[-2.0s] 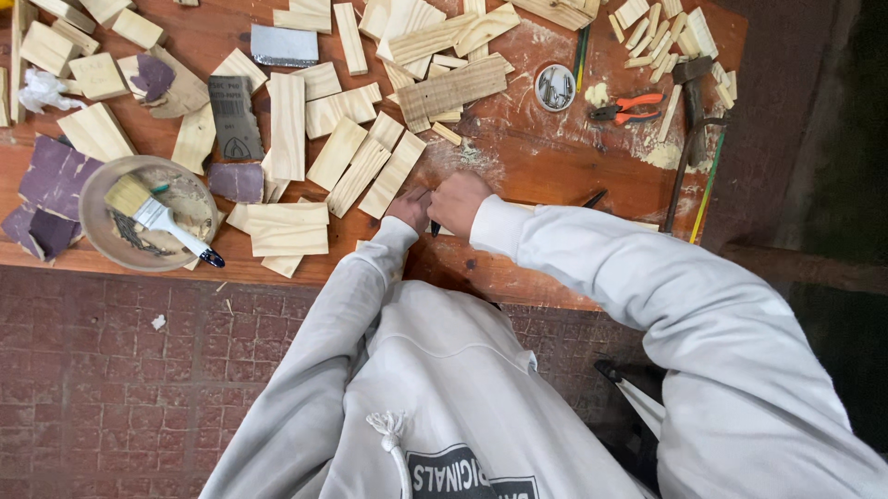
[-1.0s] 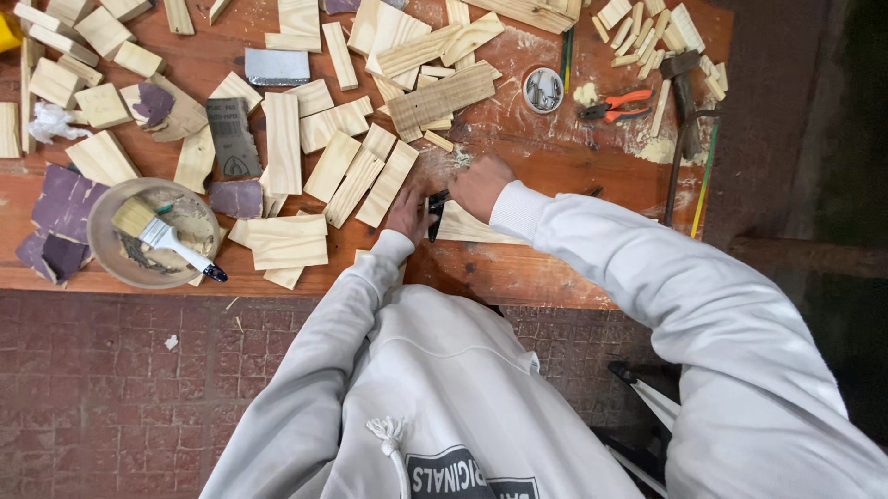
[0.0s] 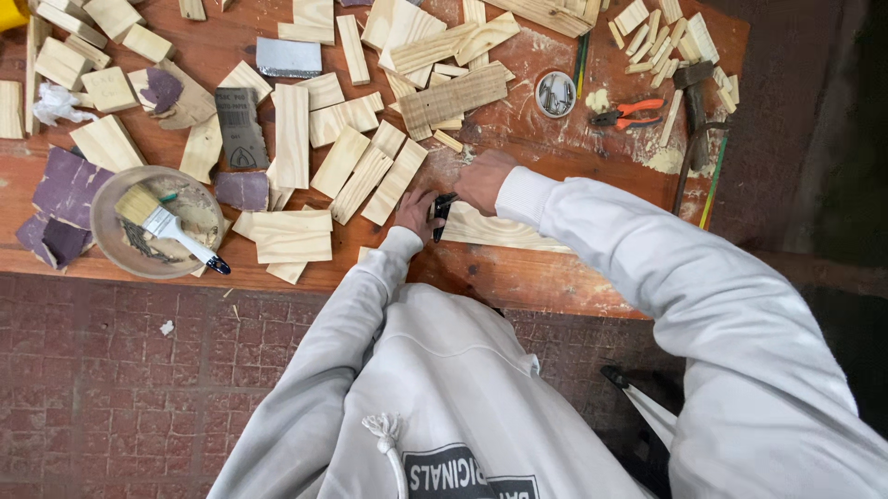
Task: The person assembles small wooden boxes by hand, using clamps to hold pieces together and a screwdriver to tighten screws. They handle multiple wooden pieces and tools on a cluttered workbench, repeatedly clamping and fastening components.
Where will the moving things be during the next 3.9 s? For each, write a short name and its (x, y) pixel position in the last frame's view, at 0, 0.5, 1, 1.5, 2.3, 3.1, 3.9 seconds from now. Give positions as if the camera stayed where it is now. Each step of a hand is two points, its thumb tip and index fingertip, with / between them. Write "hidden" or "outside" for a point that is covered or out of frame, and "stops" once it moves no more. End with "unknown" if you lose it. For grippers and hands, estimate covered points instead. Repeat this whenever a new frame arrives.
left hand: (446, 223)/(438, 194) (446, 221)/(437, 195) (446, 222)/(438, 196) (445, 221)/(437, 199) (449, 225)/(440, 192) (440, 206)/(437, 204) (441, 209)/(438, 208)
right hand: (476, 196)/(482, 200) (468, 196)/(469, 198) (462, 196)/(467, 200) (463, 205)/(475, 212) (452, 201)/(460, 207) (463, 194)/(463, 192) (478, 213)/(479, 208)

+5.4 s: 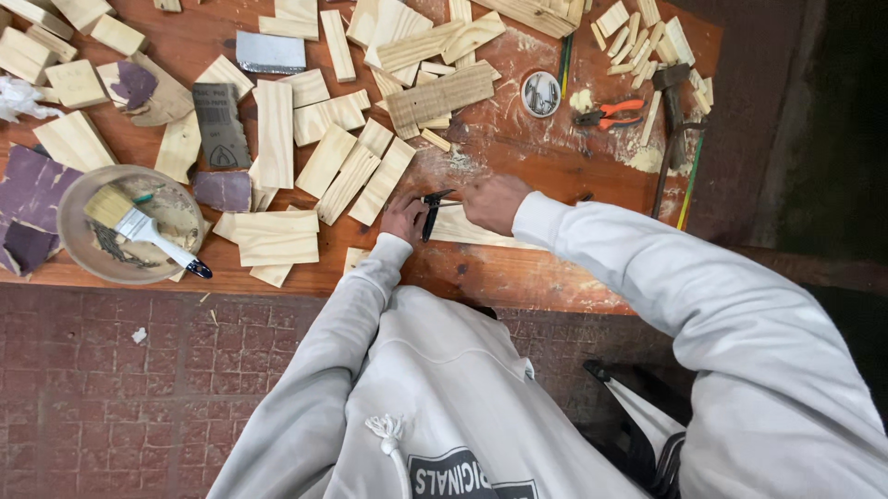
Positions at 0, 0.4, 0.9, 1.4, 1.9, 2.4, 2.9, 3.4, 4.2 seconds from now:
screwdriver with black and green handle: (457, 202) (450, 202) (480, 213) (488, 223) (479, 227) (504, 226) (468, 220) (460, 218) (460, 215)
right hand: (472, 200)/(472, 199) (459, 206)/(476, 206) (501, 222)/(518, 229) (489, 250)/(498, 246) (476, 251)/(487, 247) (512, 245)/(515, 243) (490, 235)/(494, 228) (480, 232)/(488, 229) (480, 227)/(488, 226)

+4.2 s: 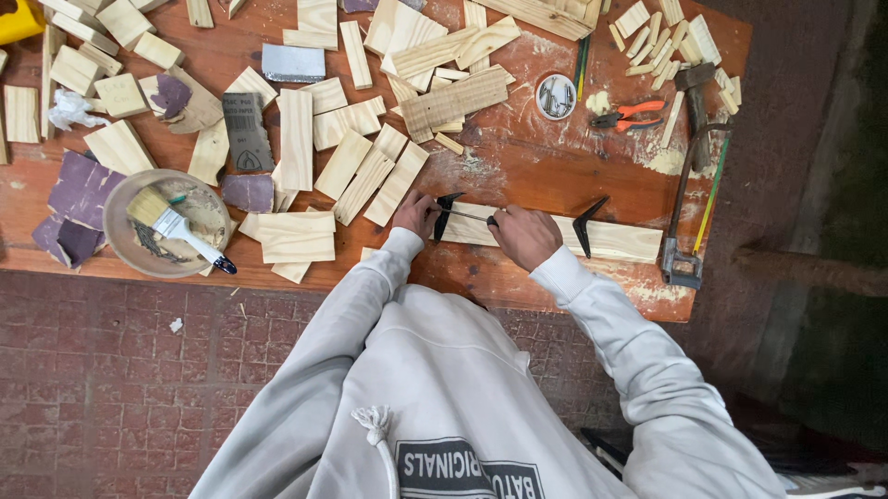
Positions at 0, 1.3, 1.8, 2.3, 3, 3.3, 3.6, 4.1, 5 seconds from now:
screwdriver with black and green handle: (475, 216) (471, 220) (475, 222) (475, 212) hidden hidden hidden hidden (457, 206)
right hand: (494, 229)/(503, 227) (487, 236)/(495, 228) (490, 238)/(494, 225) (494, 243)/(482, 224) (468, 207)/(473, 211) (462, 203)/(468, 208) (467, 202)/(475, 204) (474, 201)/(479, 200) (480, 194)/(488, 200)

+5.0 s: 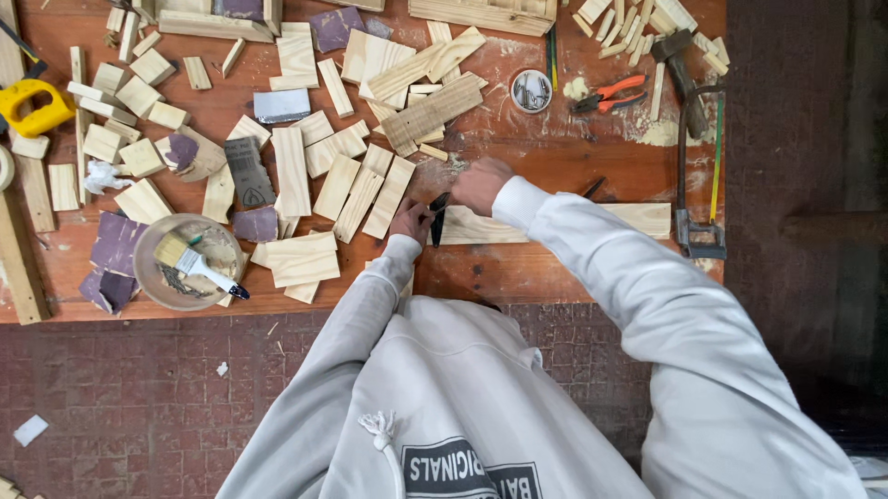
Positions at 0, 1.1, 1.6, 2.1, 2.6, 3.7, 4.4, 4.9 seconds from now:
screwdriver with black and green handle: (443, 207) hidden hidden hidden hidden (514, 188) (536, 216) (536, 216)
left hand: (434, 215)/(430, 216) (430, 215)/(425, 217) (436, 216)/(430, 216) (434, 215)/(429, 217) (433, 215)/(427, 217) (472, 217)/(462, 214) (520, 150)/(508, 154) (526, 138)/(515, 143)
right hand: (463, 191)/(473, 196) (430, 197)/(441, 201) (446, 204)/(454, 211) (438, 198)/(443, 208) (445, 210)/(447, 218) (521, 215)/(529, 213) (531, 142)/(536, 142) (528, 108)/(530, 100)

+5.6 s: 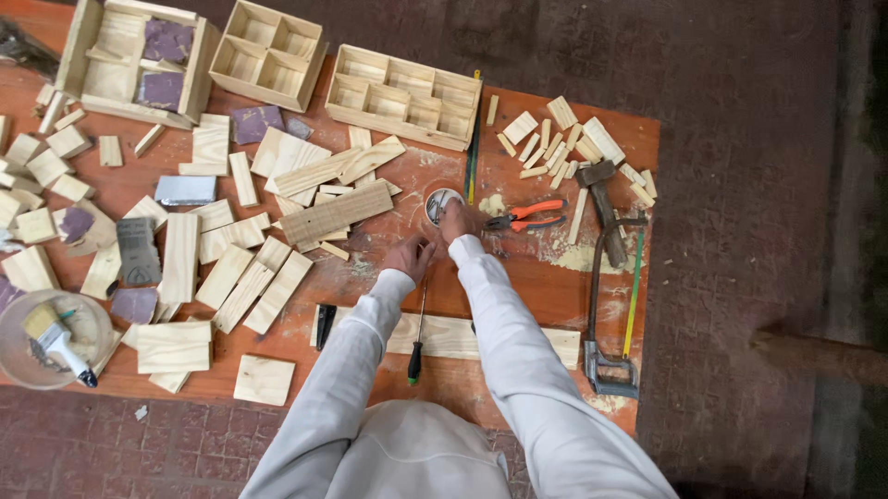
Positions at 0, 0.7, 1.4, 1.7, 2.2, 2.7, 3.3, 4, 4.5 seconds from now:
left hand: (430, 244)/(424, 247) (429, 254)/(422, 248) (416, 330)/(414, 329) (386, 354)/(385, 352) (331, 327)/(305, 310) (333, 323)/(313, 306) (330, 326)/(313, 308) (333, 326)/(314, 308) (342, 319)/(333, 291)
right hand: (444, 197)/(445, 208) (441, 218)/(442, 218) (418, 327)/(420, 319) (385, 354)/(386, 347) (364, 346)/(366, 341) (352, 324)/(353, 319) (340, 305)/(344, 296) stops

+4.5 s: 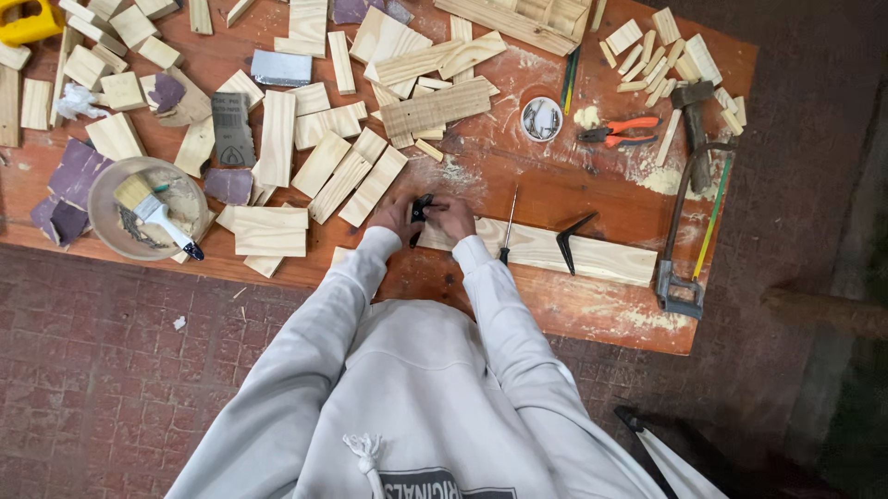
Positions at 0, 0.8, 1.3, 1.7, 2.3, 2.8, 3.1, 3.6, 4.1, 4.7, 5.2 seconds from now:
screwdriver with black and green handle: (508, 231) (508, 231) (508, 231) (508, 231) (508, 231) (508, 231) (508, 231) (511, 231) (467, 212) (464, 208) (457, 205)
right hand: (420, 210)/(423, 200) (419, 212)/(424, 203) (419, 211)/(420, 202) (421, 210)/(423, 201) (421, 213)/(426, 205) (422, 216)/(427, 212) (442, 210)/(445, 213) (513, 251)/(522, 253) (495, 220)/(493, 213) (487, 213)/(496, 212) (483, 205)/(479, 198)

